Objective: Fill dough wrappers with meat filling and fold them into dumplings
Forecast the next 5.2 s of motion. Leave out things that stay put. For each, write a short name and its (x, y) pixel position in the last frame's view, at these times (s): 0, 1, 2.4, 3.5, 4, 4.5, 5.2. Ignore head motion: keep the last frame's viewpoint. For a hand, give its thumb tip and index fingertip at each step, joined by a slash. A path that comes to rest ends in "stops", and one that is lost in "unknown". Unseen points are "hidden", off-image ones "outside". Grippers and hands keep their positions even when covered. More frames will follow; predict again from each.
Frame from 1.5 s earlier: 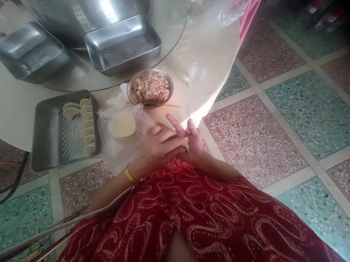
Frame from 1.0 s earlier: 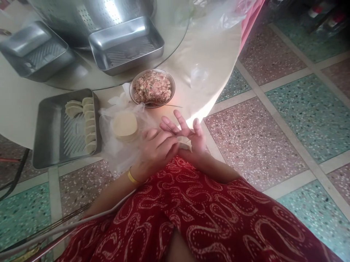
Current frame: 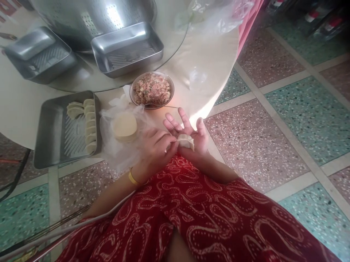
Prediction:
folded dumpling: (185, 141) (185, 142) (178, 146) (178, 147) (137, 146) (82, 144) (80, 119)
left hand: (178, 141)/(174, 143) (177, 142)/(176, 143) (177, 148)/(177, 137) (180, 153)/(182, 139) (168, 155)/(173, 141) (81, 149)/(80, 138) (78, 120)/(84, 118)
right hand: (198, 116)/(178, 109) (197, 116)/(175, 108) (185, 120)/(165, 116) (182, 120)/(159, 118) (169, 122)/(148, 121) (111, 109)/(91, 112) (150, 92)/(137, 90)

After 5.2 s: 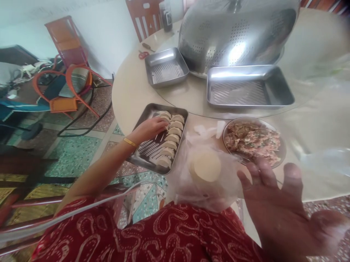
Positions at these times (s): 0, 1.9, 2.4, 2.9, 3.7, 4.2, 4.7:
round dough wrapper: hidden hidden hidden (209, 166) (213, 164) (208, 155) (229, 171)
left hand: (166, 128)/(169, 126) (157, 120)/(154, 121) (155, 125)/(152, 121) (189, 169)/(190, 165) (206, 168)/(203, 170) (198, 165)/(201, 165) (207, 151)/(249, 154)

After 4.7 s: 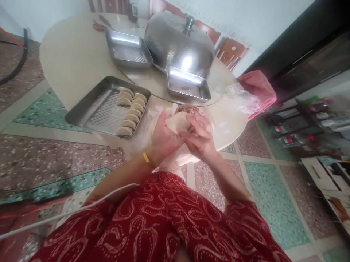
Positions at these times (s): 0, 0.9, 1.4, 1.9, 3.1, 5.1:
round dough wrapper: (178, 123) (201, 150) (200, 147) (191, 146) (167, 137) (173, 151)
left hand: (165, 110)/(188, 110) (193, 132)/(209, 142) (190, 132)/(205, 138) (186, 133)/(197, 138) (154, 127)/(170, 125) (169, 142)/(179, 143)
right hand: (184, 136)/(178, 136) (215, 144)/(213, 144) (214, 139)/(212, 137) (205, 140)/(204, 133) (175, 138)/(173, 129) (181, 137)/(176, 128)

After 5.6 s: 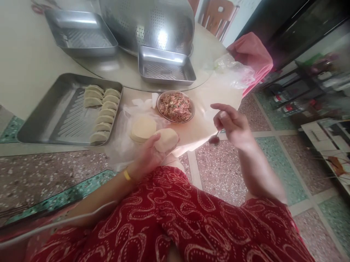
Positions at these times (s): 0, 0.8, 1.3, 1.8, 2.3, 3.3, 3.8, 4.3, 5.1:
round dough wrapper: (166, 140) (171, 133) (170, 138) (171, 143) (174, 144) (172, 141) (175, 131) (174, 133) (177, 135)
metal spoon: (218, 134) (240, 117) (206, 109) (196, 118) (203, 113) (195, 115) (197, 114) (192, 131) (201, 134)
spoonful of meat filling: hidden hidden hidden hidden hidden hidden (177, 117) (174, 132) (176, 134)
left hand: (162, 132)/(170, 128) (165, 123)/(169, 122) (166, 128)/(172, 128) (166, 133)/(174, 131) (170, 135)/(178, 135) (168, 132)/(176, 132) (166, 117)/(178, 118) (163, 121)/(179, 122) (169, 124)/(181, 124)
right hand: (218, 113)/(208, 108) (264, 101)/(252, 99) (213, 105)/(203, 106) (198, 118)/(193, 121) (207, 115)/(202, 118) (201, 112)/(195, 117) (209, 110)/(201, 115) (204, 140)/(197, 137) (215, 141)/(211, 140)

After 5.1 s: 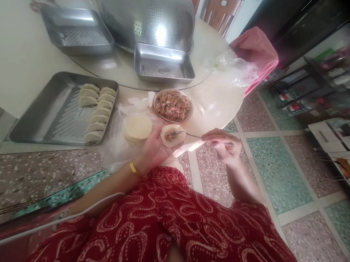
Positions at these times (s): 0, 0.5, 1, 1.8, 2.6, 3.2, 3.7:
round dough wrapper: (172, 135) (170, 133) (170, 131) (171, 132) (171, 135) (180, 140) (182, 143)
metal spoon: (194, 136) (195, 137) (187, 139) (188, 135) (193, 116) (191, 121) (191, 121)
spoonful of meat filling: (171, 135) (169, 134) (170, 130) (170, 131) (171, 135) (179, 139) (182, 142)
left hand: (164, 124)/(177, 124) (160, 122)/(174, 120) (159, 122)/(173, 119) (159, 122)/(175, 121) (160, 123)/(178, 123) (170, 124)/(190, 130) (170, 125)/(190, 131)
right hand: (211, 143)/(205, 142) (212, 147)/(208, 144) (200, 146)/(193, 144) (200, 147)/(194, 141) (204, 117)/(200, 117) (226, 123)/(217, 116) (233, 113)/(221, 104)

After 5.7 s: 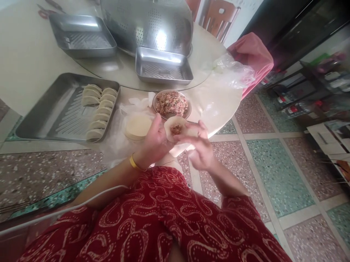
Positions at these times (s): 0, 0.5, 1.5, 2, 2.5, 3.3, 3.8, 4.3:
round dough wrapper: (177, 129) (182, 143) (187, 139) (184, 137) (179, 134) (175, 126) (174, 129) (177, 130)
spoonful of meat filling: (176, 129) (181, 143) (186, 138) (184, 137) (180, 133) (174, 126) (174, 128) (176, 129)
left hand: (158, 114)/(186, 118) (168, 121)/(191, 130) (173, 118)/(197, 127) (169, 114)/(194, 123) (166, 114)/(189, 116) (154, 106)/(184, 111) (157, 105)/(185, 115) (164, 108)/(187, 117)
right hand: (184, 151)/(174, 139) (176, 111)/(169, 115) (216, 104)/(208, 106) (202, 127)/(189, 117) (181, 140)/(168, 127) (183, 155)/(175, 144) (187, 145)/(185, 138) (183, 145)/(181, 144)

